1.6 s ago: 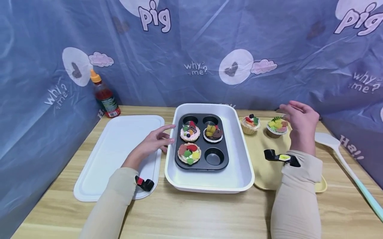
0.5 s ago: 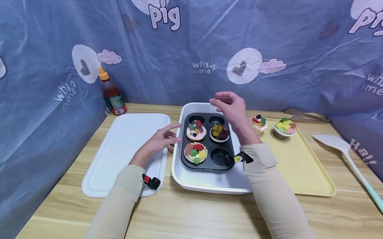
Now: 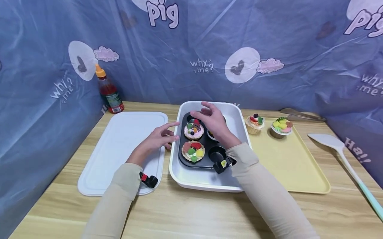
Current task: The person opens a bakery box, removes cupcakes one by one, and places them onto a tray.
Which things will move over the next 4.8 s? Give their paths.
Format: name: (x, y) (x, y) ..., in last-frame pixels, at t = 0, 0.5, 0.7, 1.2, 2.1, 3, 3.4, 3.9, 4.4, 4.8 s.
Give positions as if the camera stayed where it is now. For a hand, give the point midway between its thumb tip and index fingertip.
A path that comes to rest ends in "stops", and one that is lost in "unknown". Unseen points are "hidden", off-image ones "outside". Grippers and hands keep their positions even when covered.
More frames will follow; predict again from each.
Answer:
pink frosted cupcake with berries: (194, 129) (194, 129) (194, 129) (194, 129) (192, 131) (192, 130) (192, 130) (191, 129) (196, 125) (203, 124)
right hand: (200, 106) (197, 112) (195, 114) (193, 119) (194, 124) (194, 128) (194, 128) (193, 128) (196, 123) (205, 120)

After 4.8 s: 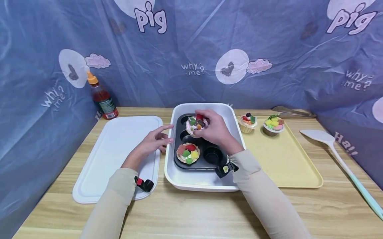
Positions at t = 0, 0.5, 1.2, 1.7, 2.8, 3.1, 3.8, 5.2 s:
pink frosted cupcake with berries: (195, 125) (201, 125) (214, 119) (242, 114) (254, 133) (253, 137) (255, 142) (262, 138)
right hand: (197, 122) (203, 121) (218, 113) (246, 106) (259, 129) (257, 133) (258, 137) (235, 113)

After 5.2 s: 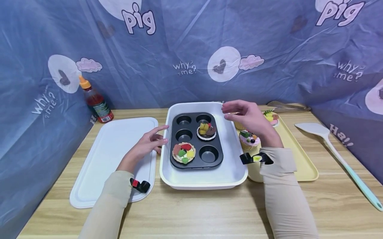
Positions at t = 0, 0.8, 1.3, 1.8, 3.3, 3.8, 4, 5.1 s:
right hand: (228, 111) (211, 121) (212, 125) (211, 127) (211, 132) stops

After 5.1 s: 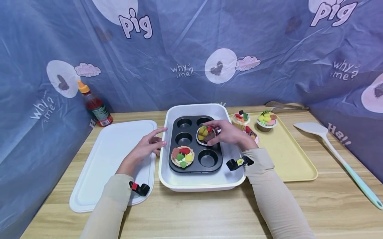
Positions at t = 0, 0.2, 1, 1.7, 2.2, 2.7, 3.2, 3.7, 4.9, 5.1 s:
chocolate frosted cupcake: (206, 135) (207, 133) (239, 118) (263, 121) (271, 128) (274, 133) (275, 135) (276, 136) (279, 138) (279, 138)
right hand: (209, 135) (210, 133) (243, 116) (269, 118) (277, 127) (280, 133) (281, 135) (284, 135) (238, 105) (218, 113)

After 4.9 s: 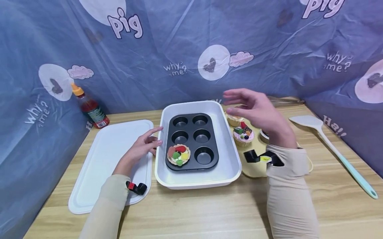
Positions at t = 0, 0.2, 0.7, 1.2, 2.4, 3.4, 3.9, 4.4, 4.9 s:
right hand: (230, 102) (210, 110) (184, 134) (177, 143) (177, 150) (178, 158) stops

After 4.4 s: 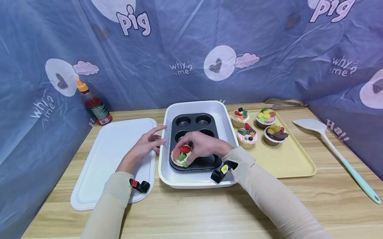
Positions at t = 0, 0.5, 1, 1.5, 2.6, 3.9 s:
cream cupcake with red, green and yellow fruit: (182, 156) (182, 156) (180, 150) (186, 138) (258, 144) (259, 159)
right hand: (183, 159) (184, 159) (181, 152) (188, 138) (261, 143) (261, 160)

